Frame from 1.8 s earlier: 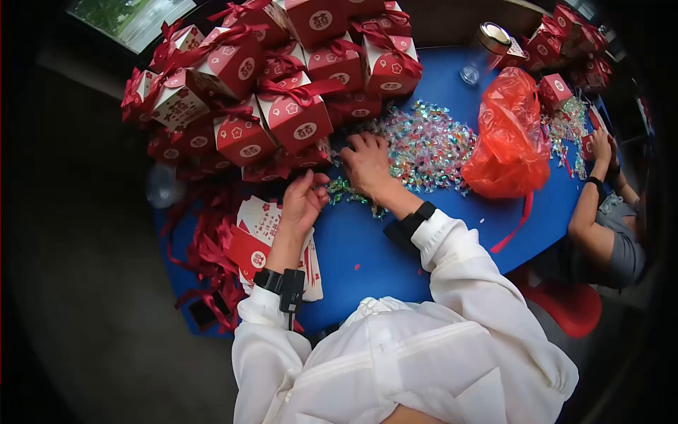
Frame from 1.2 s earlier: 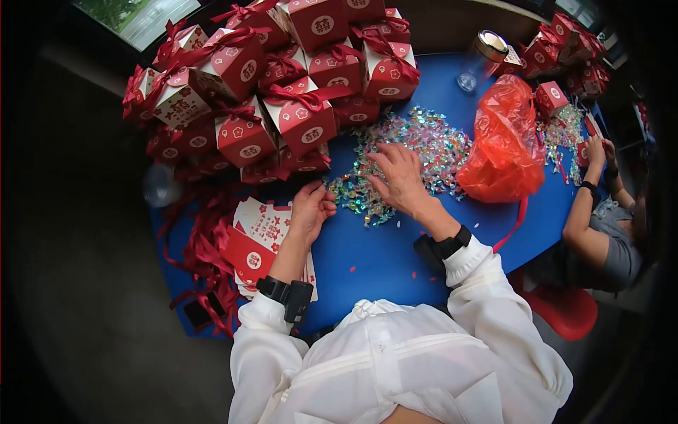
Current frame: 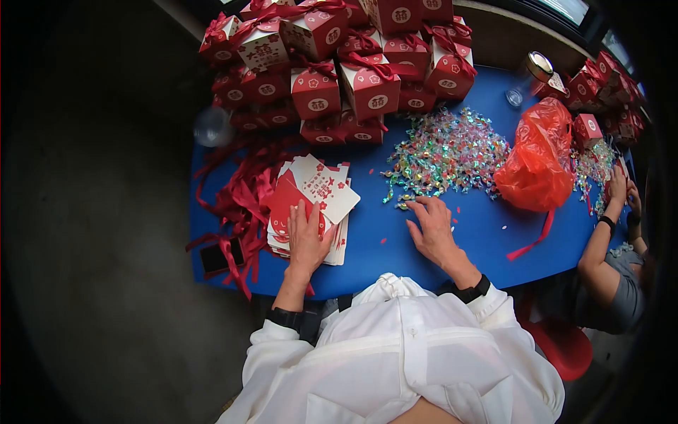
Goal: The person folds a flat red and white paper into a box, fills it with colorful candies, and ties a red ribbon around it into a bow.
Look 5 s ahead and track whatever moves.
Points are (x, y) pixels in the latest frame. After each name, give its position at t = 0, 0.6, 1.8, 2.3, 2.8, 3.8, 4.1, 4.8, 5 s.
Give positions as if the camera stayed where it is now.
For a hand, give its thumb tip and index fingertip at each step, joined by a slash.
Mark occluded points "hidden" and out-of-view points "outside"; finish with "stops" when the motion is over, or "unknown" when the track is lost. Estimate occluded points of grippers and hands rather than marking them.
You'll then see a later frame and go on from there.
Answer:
red and white paper gift box: (311, 198) (294, 195) (386, 212) (397, 232) (397, 233) (406, 230) (409, 230) (399, 230) (398, 230)
left hand: (335, 228)/(318, 203) (249, 218)/(270, 209) (348, 215)/(342, 189) (412, 253)/(394, 179) (370, 212)/(376, 163) (394, 217)/(408, 192) (404, 228)/(406, 182) (394, 227)/(387, 179) (390, 223)/(382, 175)
right hand: (414, 224)/(413, 200) (402, 198)/(400, 175) (407, 231)/(402, 210) (402, 246)/(398, 214) (420, 233)/(418, 202) (417, 245)/(427, 227) (420, 239)/(426, 212) (421, 237)/(415, 219) (423, 238)/(410, 214)

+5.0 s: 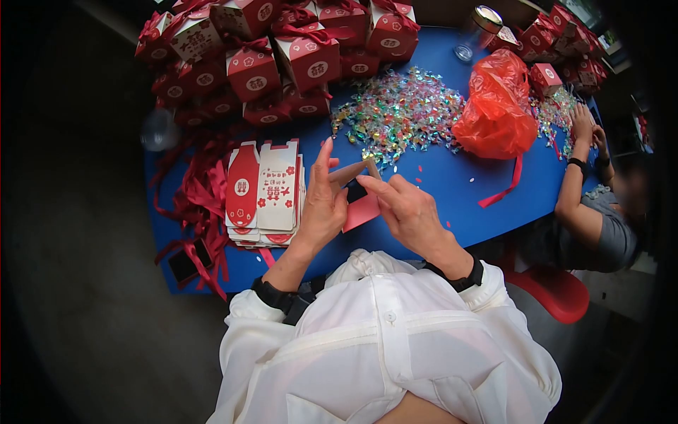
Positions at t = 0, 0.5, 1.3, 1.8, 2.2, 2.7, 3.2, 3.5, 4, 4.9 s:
left hand: (349, 191)/(331, 141) (349, 176)/(350, 150) (350, 207)/(365, 179) (354, 210)/(359, 175) (354, 209)/(353, 166) (351, 206)/(354, 167) (348, 206)/(365, 171) (350, 207)/(367, 165) (354, 245)/(340, 169) (351, 242)/(339, 172)
right hand: (386, 201)/(367, 177) (384, 210)/(366, 189) (376, 229)/(361, 209) (374, 227)/(362, 218) (374, 229)/(364, 220) (374, 229)/(365, 221) (374, 229)/(364, 220) (375, 230)/(365, 221) (373, 223)/(365, 212) (356, 201)/(358, 179)

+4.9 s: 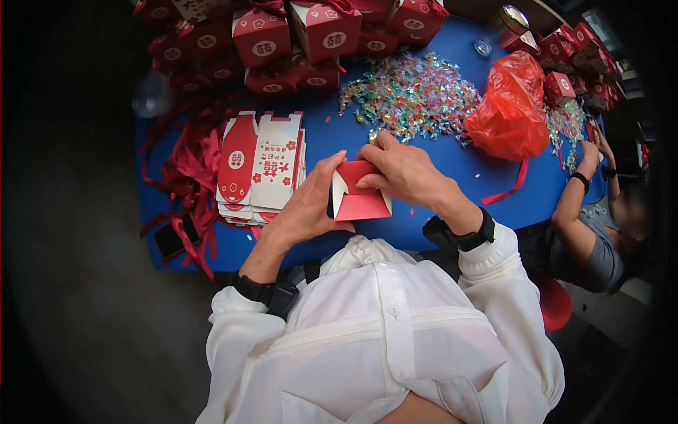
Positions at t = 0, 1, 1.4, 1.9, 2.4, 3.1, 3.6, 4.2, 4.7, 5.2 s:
red and white paper gift box: (360, 192) (365, 178) (348, 168) (377, 171) (350, 181) (349, 176) (345, 176) (340, 178) (350, 174) (349, 175)
red plastic bag: (509, 109) (509, 109) (509, 109) (509, 109) (509, 109) (509, 109) (509, 109) (519, 106) (532, 108) (537, 112)
left hand: (352, 228)/(349, 152) (366, 217)/(362, 148) (316, 150)/(328, 139) (339, 194)/(323, 164) (353, 222)/(347, 161) (358, 208)/(337, 158) (354, 206)/(335, 161) (353, 203)/(335, 164) (360, 201)/(333, 157) (357, 201)/(331, 156)
right hand: (363, 185)/(367, 162) (392, 162)/(380, 135) (407, 190)/(396, 132) (407, 154)/(403, 148) (391, 147)/(385, 131) (411, 174)/(411, 152) (410, 161)/(421, 128) (470, 133)/(476, 119) (495, 133)/(492, 127) (474, 126)/(469, 122)

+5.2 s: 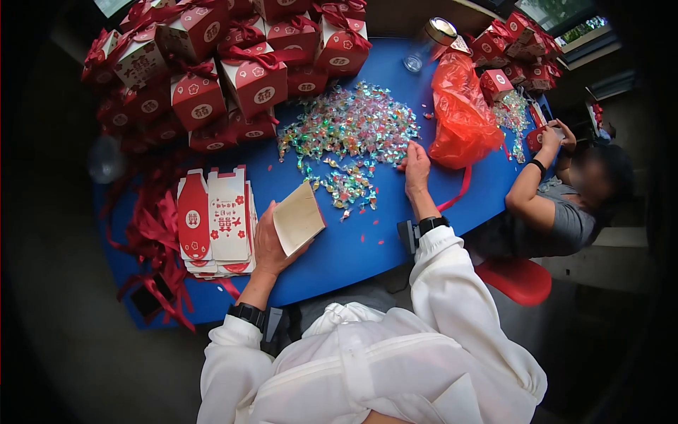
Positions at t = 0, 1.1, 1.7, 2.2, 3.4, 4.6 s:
left hand: (310, 239)/(278, 204) (307, 247)/(288, 212) (306, 248)/(285, 211) (307, 245)/(286, 210) (316, 247)/(291, 211) (316, 246)/(290, 205)
right hand: (411, 144)/(406, 142) (407, 169)/(403, 158) (392, 172)/(396, 160) (393, 173)/(395, 164) (397, 170)/(393, 163) (364, 193)/(366, 183)

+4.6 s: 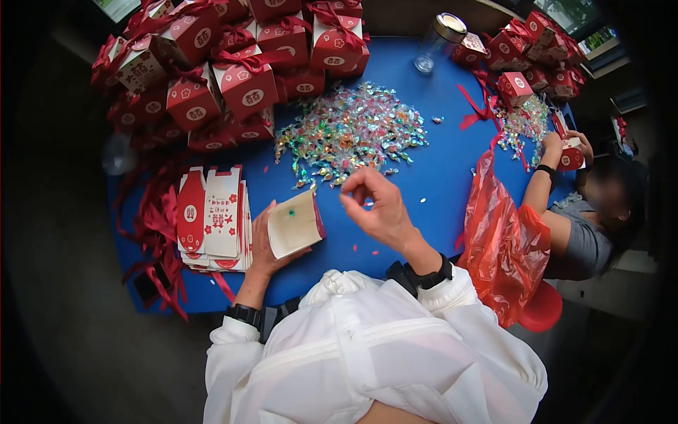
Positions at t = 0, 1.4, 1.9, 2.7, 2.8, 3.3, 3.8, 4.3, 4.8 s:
teal wrapped candy: (291, 213) (284, 227) (284, 227) (284, 227) (284, 227) (284, 227) (287, 228) stops
right hand: (345, 201)/(348, 191) (364, 189)/(371, 180) (372, 184)/(373, 179) (349, 201)/(350, 193) (329, 209)/(329, 200) (371, 187)/(374, 181) (342, 187)/(347, 175) (323, 204)/(331, 191) (360, 176)/(371, 168)

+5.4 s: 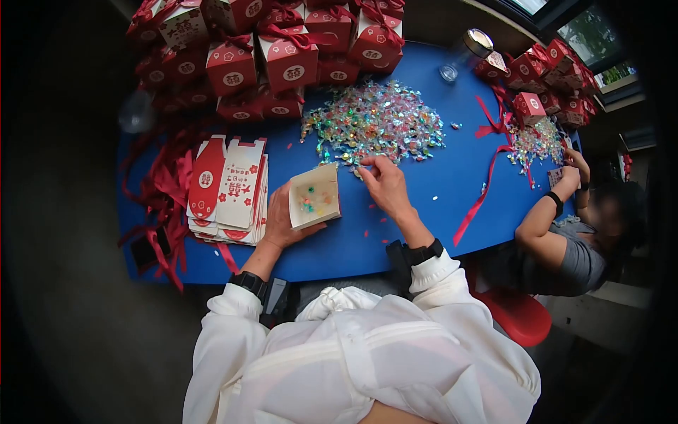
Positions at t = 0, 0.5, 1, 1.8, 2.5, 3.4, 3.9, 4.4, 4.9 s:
pale gold wrapped candy: (356, 172) (327, 192) hidden hidden hidden hidden hidden hidden hidden
right hand: (358, 176)/(364, 167) (332, 198)/(333, 184) (364, 174)/(372, 169) (342, 186)/(344, 183) (333, 182)/(326, 163) (375, 184)/(384, 171) (388, 176)/(393, 170) (363, 158)/(365, 151) (338, 184)/(339, 174)

